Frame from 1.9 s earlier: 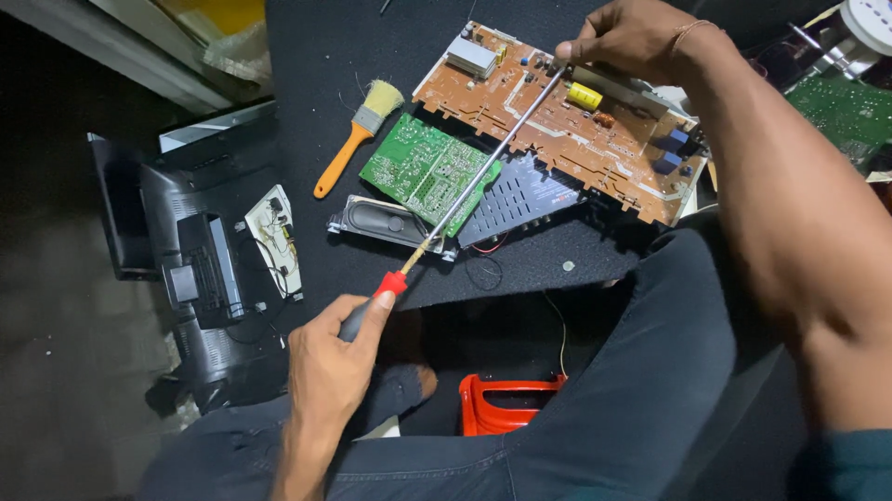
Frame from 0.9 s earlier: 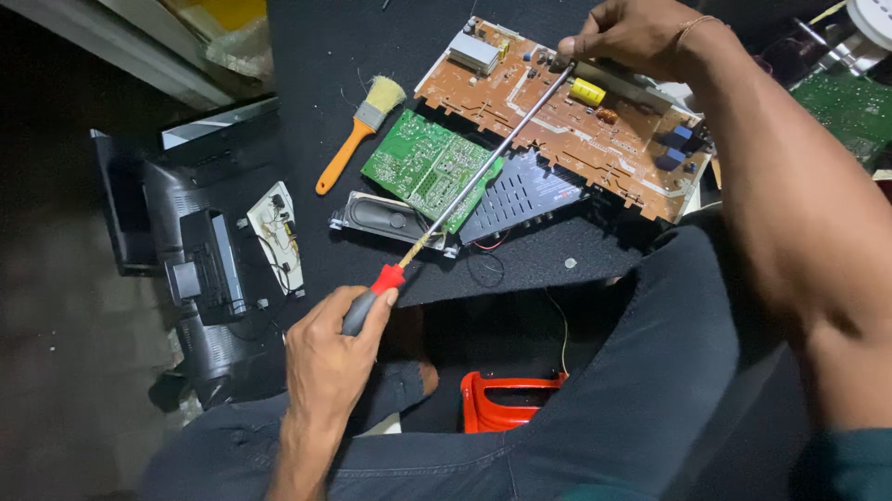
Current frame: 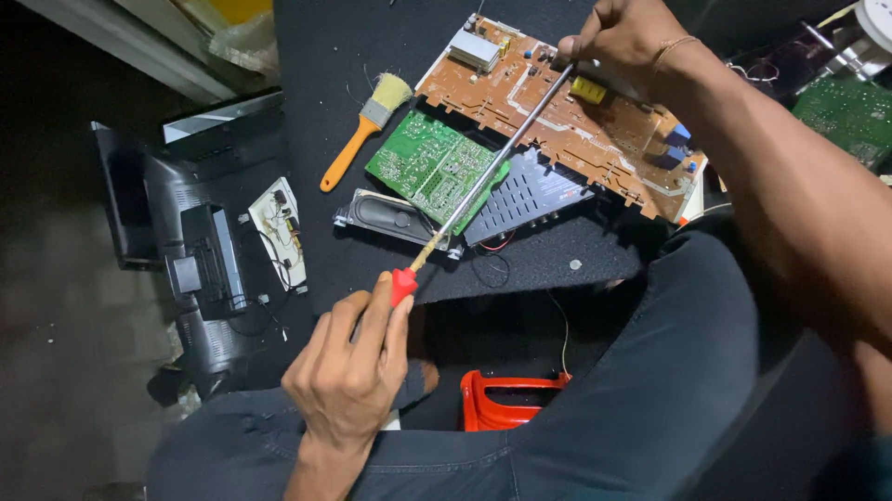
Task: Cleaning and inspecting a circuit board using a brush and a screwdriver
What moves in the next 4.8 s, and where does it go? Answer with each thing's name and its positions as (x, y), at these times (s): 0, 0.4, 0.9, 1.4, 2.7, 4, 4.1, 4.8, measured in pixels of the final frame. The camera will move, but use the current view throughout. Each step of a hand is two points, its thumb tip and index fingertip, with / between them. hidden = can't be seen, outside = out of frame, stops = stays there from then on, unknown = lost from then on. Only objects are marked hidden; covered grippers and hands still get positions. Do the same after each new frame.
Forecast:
long screwdriver with red and grey handle: (456, 218) (462, 223) (463, 209) (472, 212) (494, 241) (521, 254) (523, 254) (529, 248)
large brown circuit board: (563, 114) (566, 115) (565, 108) (556, 108) (576, 122) (573, 128) (576, 127) (580, 123)
left hand: (404, 294)/(391, 275) (402, 297)/(407, 289) (394, 304)/(382, 288) (408, 307)/(412, 286) (438, 342)/(429, 304) (484, 355)/(473, 316) (487, 354)/(474, 313) (490, 353)/(479, 310)
right hand: (561, 44)/(585, 52) (559, 43)/(586, 55) (580, 39)/(578, 53) (558, 27)/(564, 60) (570, 25)/(602, 63) (576, 43)/(577, 77) (587, 45)/(590, 69) (587, 29)/(587, 41)

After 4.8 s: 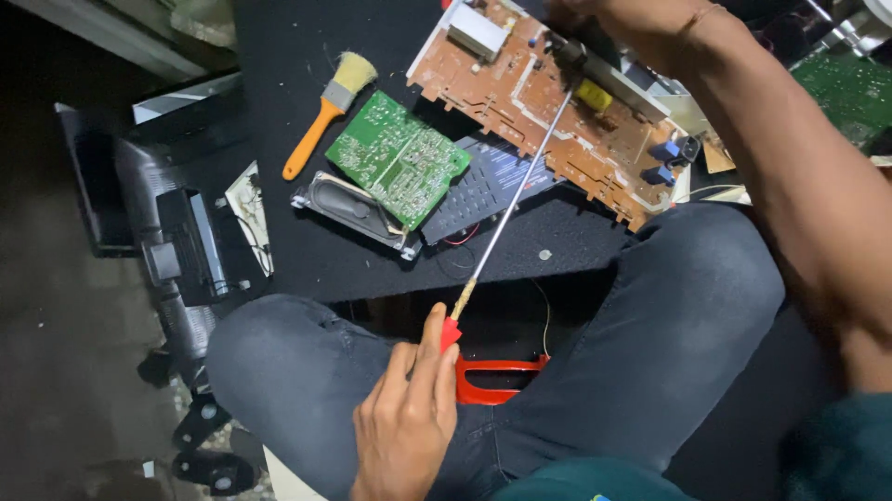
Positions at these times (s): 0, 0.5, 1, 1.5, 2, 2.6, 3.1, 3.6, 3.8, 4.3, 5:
long screwdriver with red and grey handle: (492, 244) (491, 232) (487, 237) (477, 245) (469, 257) (483, 241) (482, 239) (483, 235) (487, 234) (473, 228) (458, 208)
left hand: (452, 351)/(441, 309) (446, 352)/(435, 310) (441, 349)/(432, 305) (441, 349)/(426, 309) (436, 357)/(418, 314) (441, 357)/(428, 314) (439, 351)/(425, 309) (434, 343)/(432, 298) (431, 334)/(451, 306) (400, 348)/(405, 324) (411, 312)/(388, 270)
right hand: (557, 3)/(558, 17) (589, 84)/(592, 62) (581, 101)/(579, 65) (575, 102)/(581, 57) (577, 104)/(579, 68) (573, 104)/(584, 61) (573, 103)/(584, 60) (578, 100)/(584, 51) (586, 95)/(585, 52) (584, 92)/(596, 77) (590, 101)/(586, 49)

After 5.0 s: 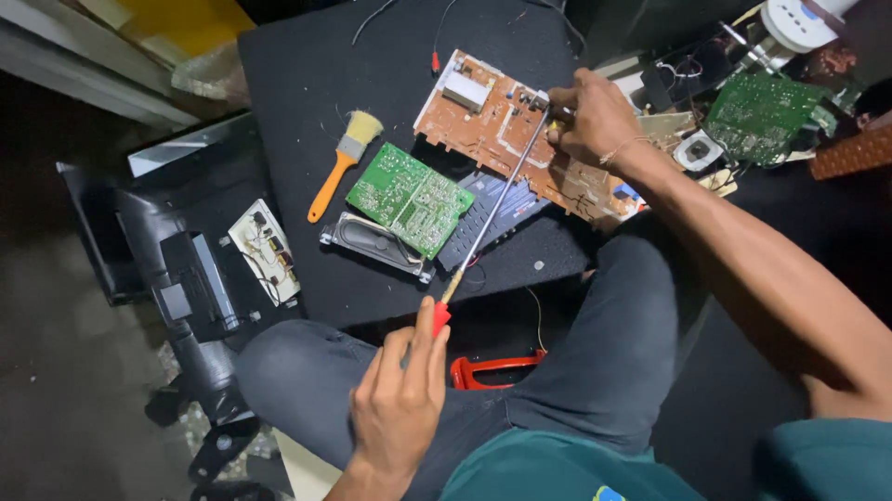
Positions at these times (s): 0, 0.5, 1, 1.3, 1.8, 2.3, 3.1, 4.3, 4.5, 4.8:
left hand: (446, 329)/(428, 299) (425, 324)/(439, 320) (424, 339)/(448, 326) (449, 370)/(429, 347) (419, 356)/(429, 343) (412, 371)/(405, 354) (406, 377)/(385, 342) (403, 368)/(351, 339) (385, 355)/(357, 325) (412, 368)/(379, 343)
right hand: (561, 136)/(553, 94) (564, 132)/(565, 109) (554, 136)/(551, 90) (551, 136)/(552, 93) (571, 102)/(546, 109) (562, 81)/(561, 103) (563, 81)/(561, 94) (565, 89)/(550, 90) stops

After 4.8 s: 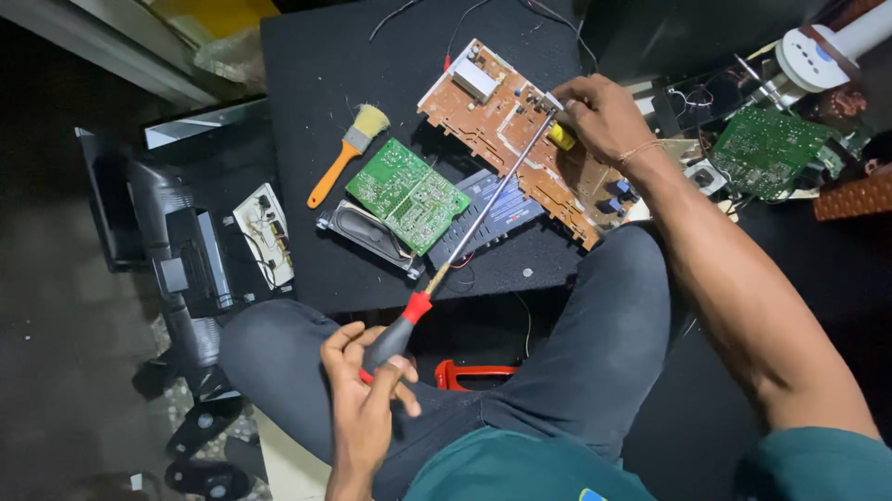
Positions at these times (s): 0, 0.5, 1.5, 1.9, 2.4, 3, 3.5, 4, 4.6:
long screwdriver with red and grey handle: (460, 246) (456, 239) (454, 234) (450, 232) (450, 231) (459, 235) (447, 234) stops
left hand: (390, 357)/(362, 330) (375, 351)/(344, 321) (367, 344)/(335, 304) (368, 342)/(326, 299) (337, 330)/(360, 331) (341, 326)/(382, 396) (354, 339)/(336, 294) (345, 342)/(321, 295) (365, 341)/(312, 297)

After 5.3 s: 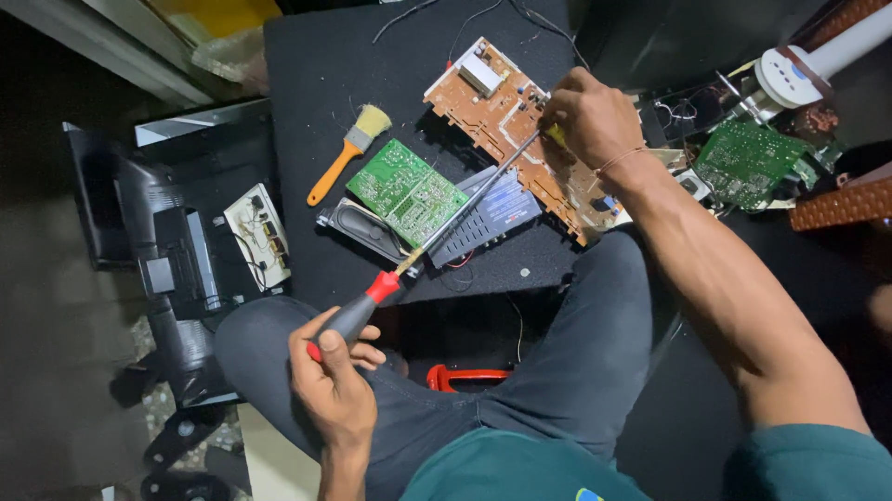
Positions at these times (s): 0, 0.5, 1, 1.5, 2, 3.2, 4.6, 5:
long screwdriver with red and grey handle: (428, 244) (429, 246) (428, 244) (429, 242) (430, 243) (384, 201) stops
left hand: (324, 334)/(336, 315) (336, 334)/(343, 315) (329, 332)/(342, 314) (329, 331)/(343, 314) (329, 332)/(345, 314) (348, 303)/(363, 302) (352, 302)/(365, 293) (353, 301)/(365, 292)

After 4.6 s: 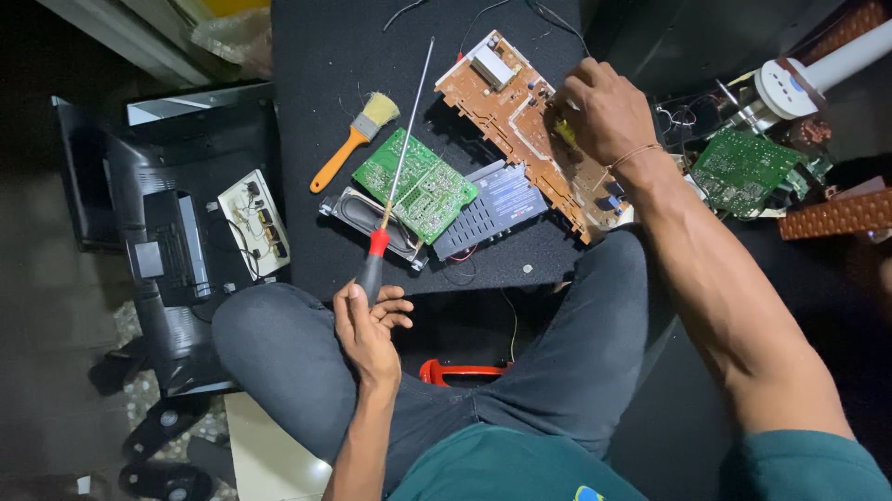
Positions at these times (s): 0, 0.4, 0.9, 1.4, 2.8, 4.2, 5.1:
long screwdriver with red and grey handle: (393, 188) (393, 188) (392, 188) (392, 188) (394, 183) (401, 175) (403, 172)
left hand: (354, 291)/(366, 282) (354, 290)/(366, 281) (354, 289)/(366, 281) (352, 288)/(366, 281) (351, 286)/(364, 277) (369, 273)/(372, 262) (372, 271)/(377, 260)
right hand: (559, 111)/(558, 102) (562, 109)/(556, 101) (565, 135)/(553, 102) (556, 109)/(555, 103) (470, 129)/(473, 132) (602, 130)/(599, 131) (594, 149)/(604, 144)

